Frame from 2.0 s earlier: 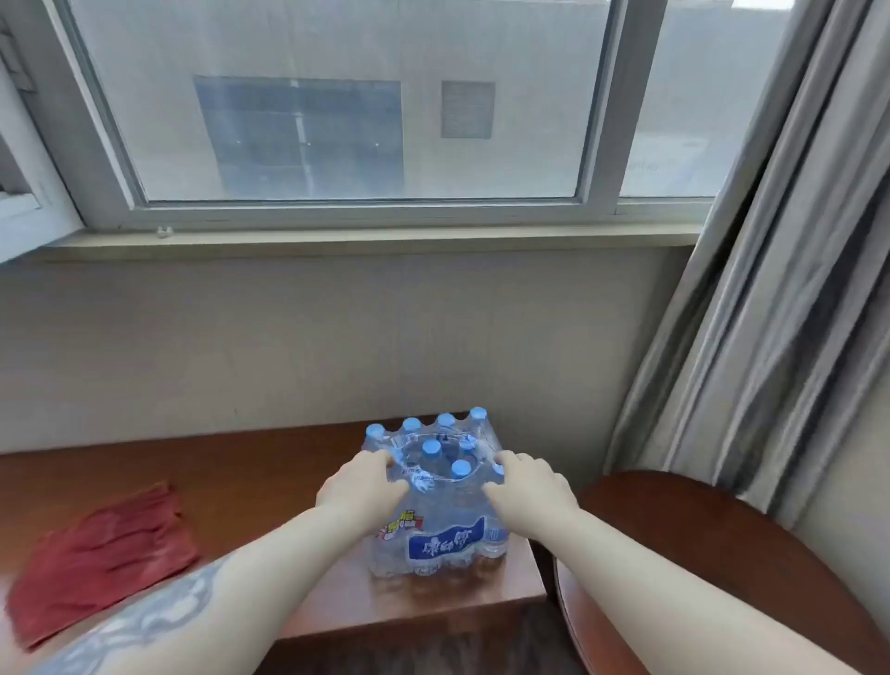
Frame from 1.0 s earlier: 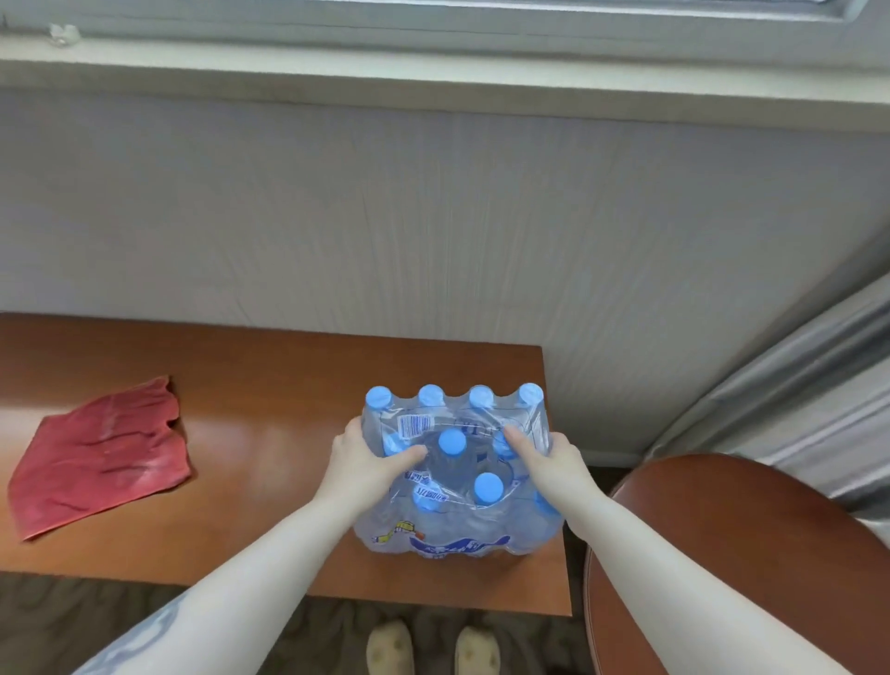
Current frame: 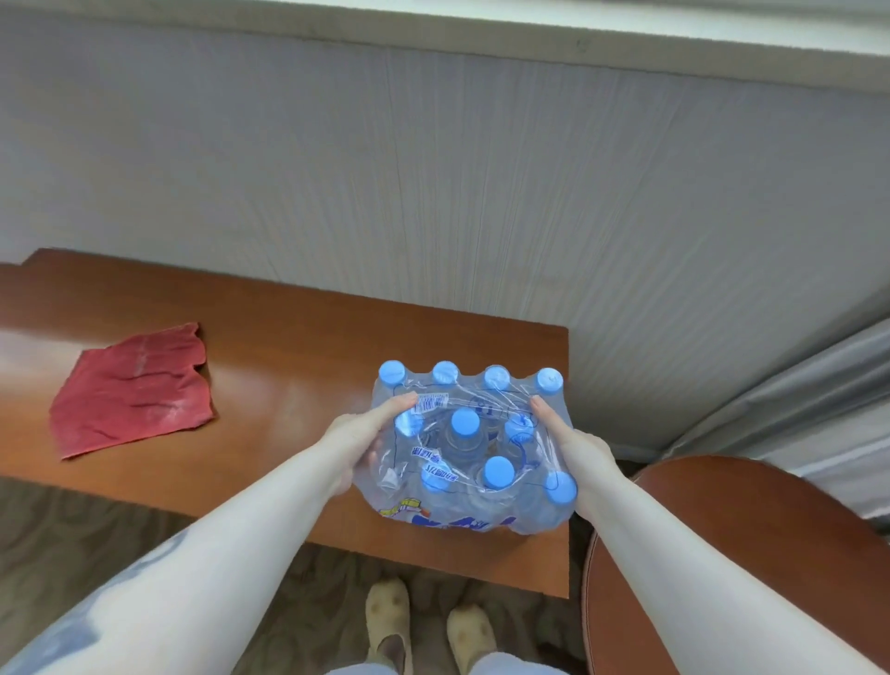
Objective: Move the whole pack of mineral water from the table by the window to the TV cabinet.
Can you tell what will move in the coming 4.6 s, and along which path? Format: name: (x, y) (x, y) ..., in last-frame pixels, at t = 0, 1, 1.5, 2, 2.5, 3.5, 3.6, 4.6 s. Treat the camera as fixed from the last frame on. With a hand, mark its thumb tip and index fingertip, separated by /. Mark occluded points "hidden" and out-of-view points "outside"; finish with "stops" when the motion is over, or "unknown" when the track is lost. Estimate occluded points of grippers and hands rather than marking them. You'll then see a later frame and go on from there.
shrink-wrapped pack of water bottles: (467, 450) outside hidden hidden hidden hidden hidden hidden
left hand: (418, 398)/(405, 429) outside unknown
right hand: (520, 404)/(527, 428) outside unknown

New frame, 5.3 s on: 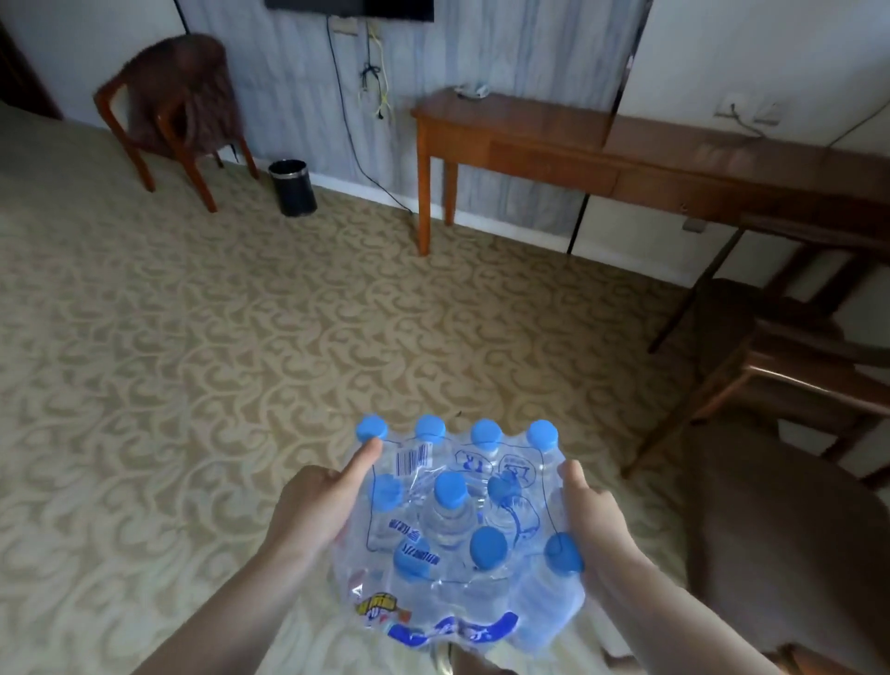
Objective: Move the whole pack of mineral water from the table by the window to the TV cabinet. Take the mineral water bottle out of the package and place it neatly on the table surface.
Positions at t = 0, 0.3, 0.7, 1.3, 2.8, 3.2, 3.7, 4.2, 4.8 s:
shrink-wrapped pack of water bottles: (458, 536) (462, 359) (444, 244) (452, 157) (479, 56) (476, 61) (475, 66) (471, 49) (471, 49)
left hand: (379, 439)/(336, 522) (403, 298)/(383, 348) (402, 197)/(387, 226) (427, 114)/(418, 147) (466, 26)/(456, 49) (465, 36)/(457, 56) (460, 41)/(452, 68) (468, 40)/(474, 36) (471, 39)/(477, 33)
right hand: (562, 459)/(550, 499) (539, 317)/(529, 348) (507, 227)/(500, 245) (496, 141)/(493, 161) (513, 50)/(509, 63) (508, 54)/(502, 63) (506, 56)/(501, 72) (473, 40)/(476, 40) (470, 47)/(478, 44)

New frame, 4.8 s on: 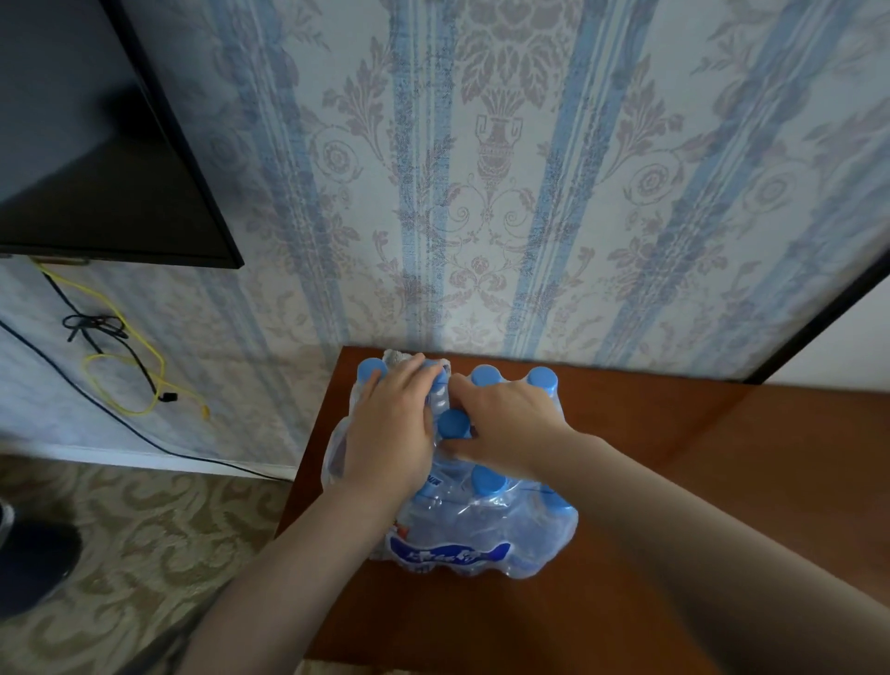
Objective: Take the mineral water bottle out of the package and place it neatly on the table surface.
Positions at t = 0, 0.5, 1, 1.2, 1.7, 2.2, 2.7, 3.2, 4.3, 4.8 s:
shrink-wrapped pack of water bottles: (451, 470) (452, 471) (448, 470) (443, 468) (439, 465) (439, 467) (438, 468) (435, 465) (393, 467) (393, 467)
clear water bottle with blue cap: (453, 443) (460, 424) (555, 348) (665, 345) (616, 454) (615, 456) (622, 452) stops
clear water bottle with blue cap: (484, 501) (484, 501) (484, 501) (484, 501) (484, 501) (484, 501) (476, 487) (470, 485) (774, 459) (722, 509)
left hand: (424, 394)/(437, 356) (430, 407)/(438, 369) (429, 411)/(442, 375) (438, 410)/(449, 379) (469, 418)/(470, 374) (444, 417)/(466, 372) (435, 420)/(468, 370) (437, 426)/(466, 379) (656, 560)/(678, 527) (660, 577)/(636, 522)
right hand: (434, 439)/(453, 397) (438, 400)/(474, 382) (594, 276)/(652, 282) (723, 250)/(800, 272) (619, 408)/(651, 407) (621, 421)/(647, 407) (452, 459)/(481, 445) (443, 437)/(487, 420) (810, 338)/(882, 382) (746, 475)/(780, 475)

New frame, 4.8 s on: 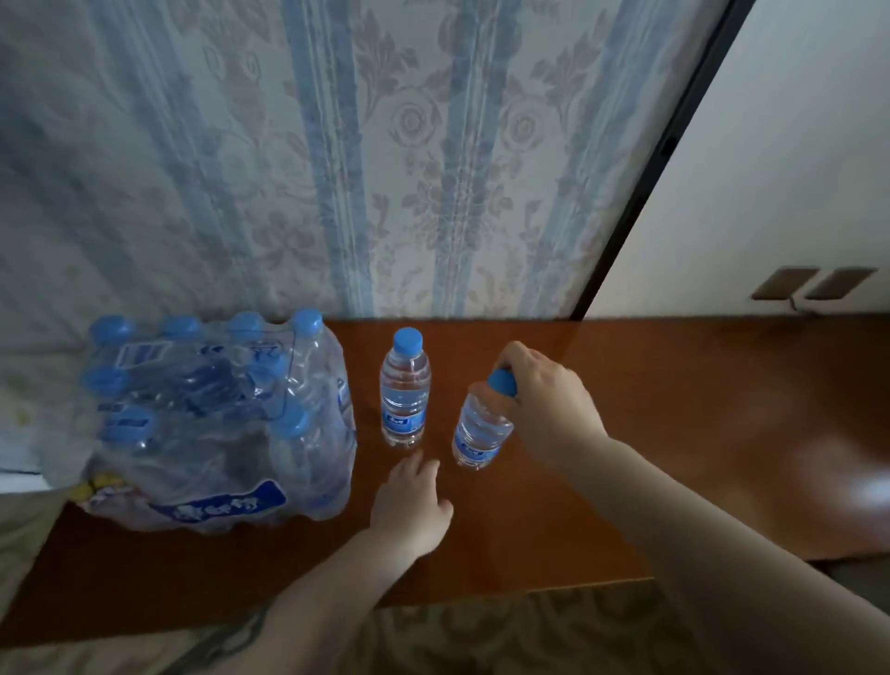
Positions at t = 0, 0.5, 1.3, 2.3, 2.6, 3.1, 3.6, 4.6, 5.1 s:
clear water bottle with blue cap: (405, 391) (405, 391) (525, 361) (617, 290) stops
clear water bottle with blue cap: (484, 422) (476, 417) (476, 417) (476, 417) (476, 417) (476, 417) (476, 417) (551, 387) (684, 320)
left hand: (446, 494)/(436, 450) (446, 490)/(427, 448) (531, 509)/(505, 457) (611, 447)/(580, 401) (609, 446)/(579, 400) (611, 448)/(580, 401) (605, 462)/(577, 416) (577, 476)/(566, 433) (636, 443)/(609, 401)
right hand: (471, 383)/(504, 379) (446, 369)/(453, 330) (535, 325)/(537, 309) (642, 247)/(634, 236) (645, 250)/(634, 236) (651, 248)/(637, 238) (651, 260)/(650, 220) (589, 349)/(604, 339) (694, 281)/(686, 270)

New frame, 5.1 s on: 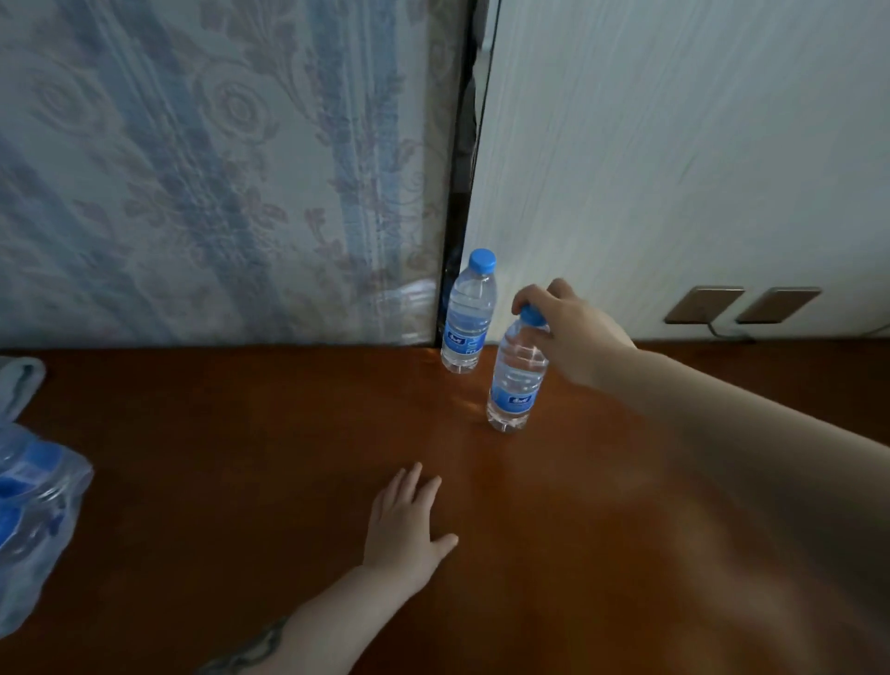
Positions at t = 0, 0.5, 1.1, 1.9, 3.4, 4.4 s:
clear water bottle with blue cap: (469, 313) (469, 313) (469, 313) (469, 313) (503, 308) (507, 305)
clear water bottle with blue cap: (519, 372) (515, 316) (514, 323) (521, 312) (547, 324) (550, 310)
left hand: (455, 526)/(438, 465) (458, 490)/(416, 436) (458, 491)/(417, 437) (456, 492)/(416, 436) (481, 495)/(431, 446) (481, 497)/(432, 445)
right hand: (525, 324)/(518, 307) (528, 276)/(518, 262) (476, 277)/(483, 239) (521, 291)/(529, 259) (509, 273)/(513, 249) (555, 285)/(554, 248)

